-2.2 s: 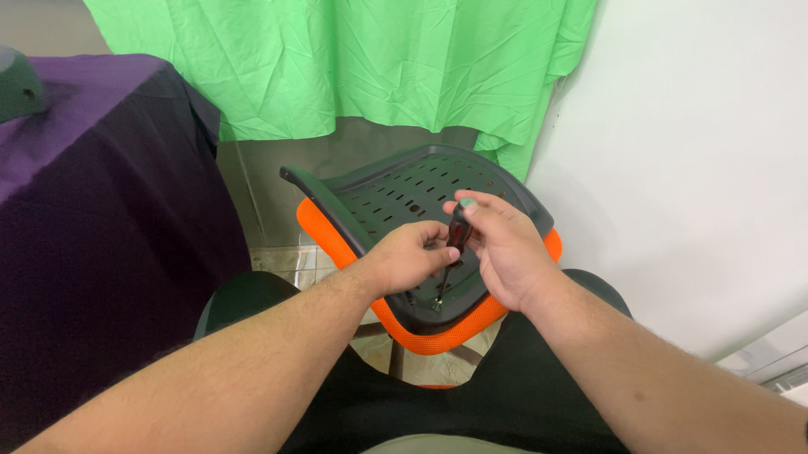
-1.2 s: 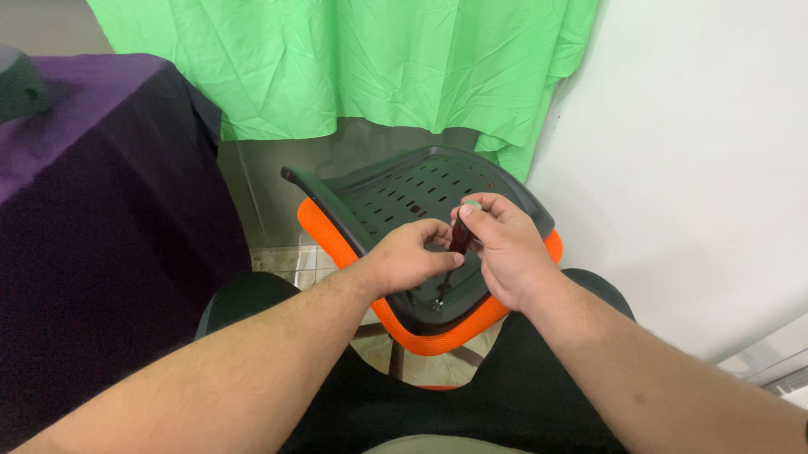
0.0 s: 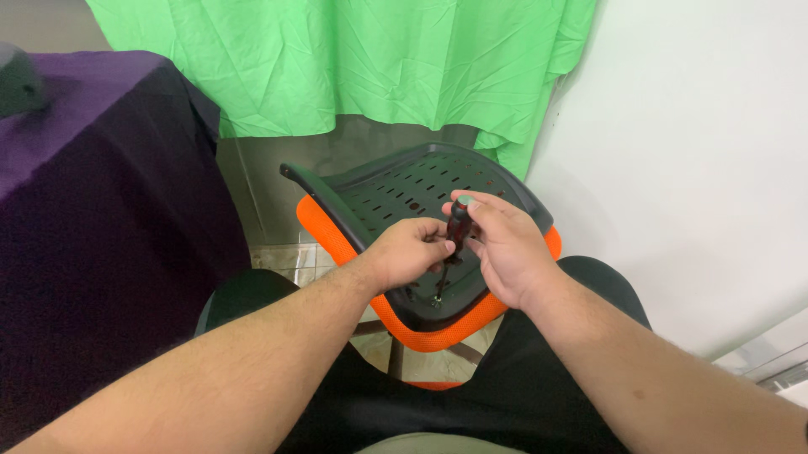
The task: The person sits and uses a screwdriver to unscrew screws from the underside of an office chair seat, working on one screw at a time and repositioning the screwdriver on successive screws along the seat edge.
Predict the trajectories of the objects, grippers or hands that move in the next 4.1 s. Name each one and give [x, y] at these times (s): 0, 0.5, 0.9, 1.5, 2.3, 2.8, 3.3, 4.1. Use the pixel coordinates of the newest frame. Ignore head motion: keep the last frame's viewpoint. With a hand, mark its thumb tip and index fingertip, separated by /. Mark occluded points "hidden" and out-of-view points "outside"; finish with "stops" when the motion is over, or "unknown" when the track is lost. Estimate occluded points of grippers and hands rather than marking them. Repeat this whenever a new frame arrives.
left hand: [456, 247]/[461, 244] [455, 251]/[458, 244] [454, 257]/[456, 241] [457, 255]/[453, 240] [454, 255]/[457, 237] [451, 251]/[453, 233] [454, 254]/[455, 236] [456, 258]/[451, 230]

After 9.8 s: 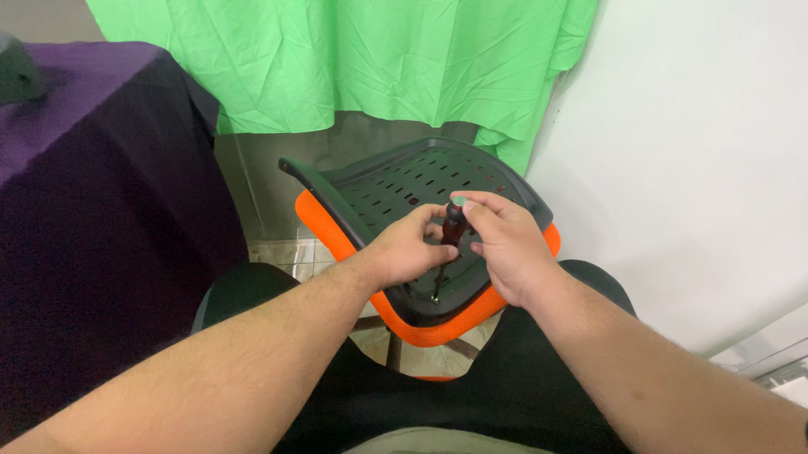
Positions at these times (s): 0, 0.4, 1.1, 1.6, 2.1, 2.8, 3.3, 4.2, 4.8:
left hand: [453, 256]/[448, 218] [455, 257]/[449, 221] [454, 256]/[452, 226] [455, 265]/[440, 258] [457, 258]/[449, 249] [457, 260]/[442, 238] [452, 261]/[439, 248] [453, 265]/[447, 242] [453, 264]/[438, 253]
right hand: [466, 206]/[457, 203] [457, 209]/[457, 196] [462, 218]/[446, 197] [448, 217]/[461, 202] [450, 216]/[461, 202] [455, 222]/[476, 213] [458, 224]/[484, 214] [454, 223]/[476, 216] [449, 215]/[457, 212]

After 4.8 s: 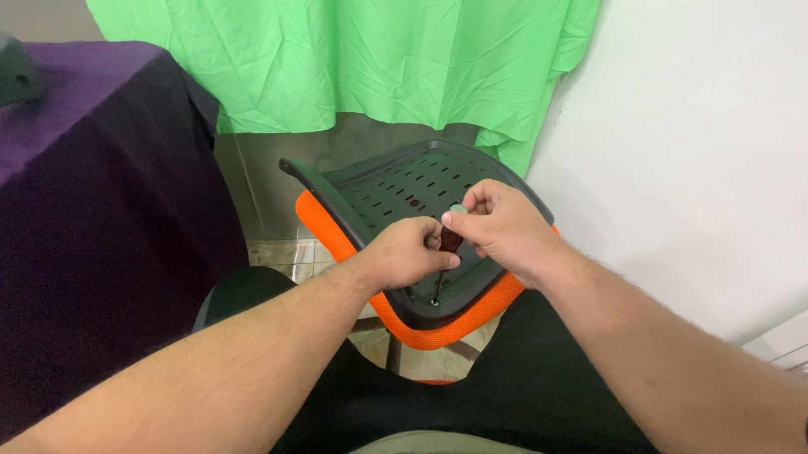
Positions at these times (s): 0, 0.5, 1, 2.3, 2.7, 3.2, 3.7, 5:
red and black screwdriver: [448, 247] [447, 242] [448, 244] [463, 218] [462, 219] [448, 214] [442, 215] [442, 218]
left hand: [452, 264]/[438, 254] [451, 257]/[445, 254] [450, 257]/[447, 250] [401, 244]/[398, 261] [400, 242]/[401, 260] [398, 249]/[400, 271] [400, 248]/[405, 268] [438, 241]/[446, 233]
right hand: [448, 216]/[457, 212] [457, 217]/[447, 201] [453, 219]/[449, 204] [464, 205]/[482, 191] [465, 206]/[478, 194] [455, 200]/[462, 151] [448, 185]/[443, 160] [463, 176]/[443, 156]

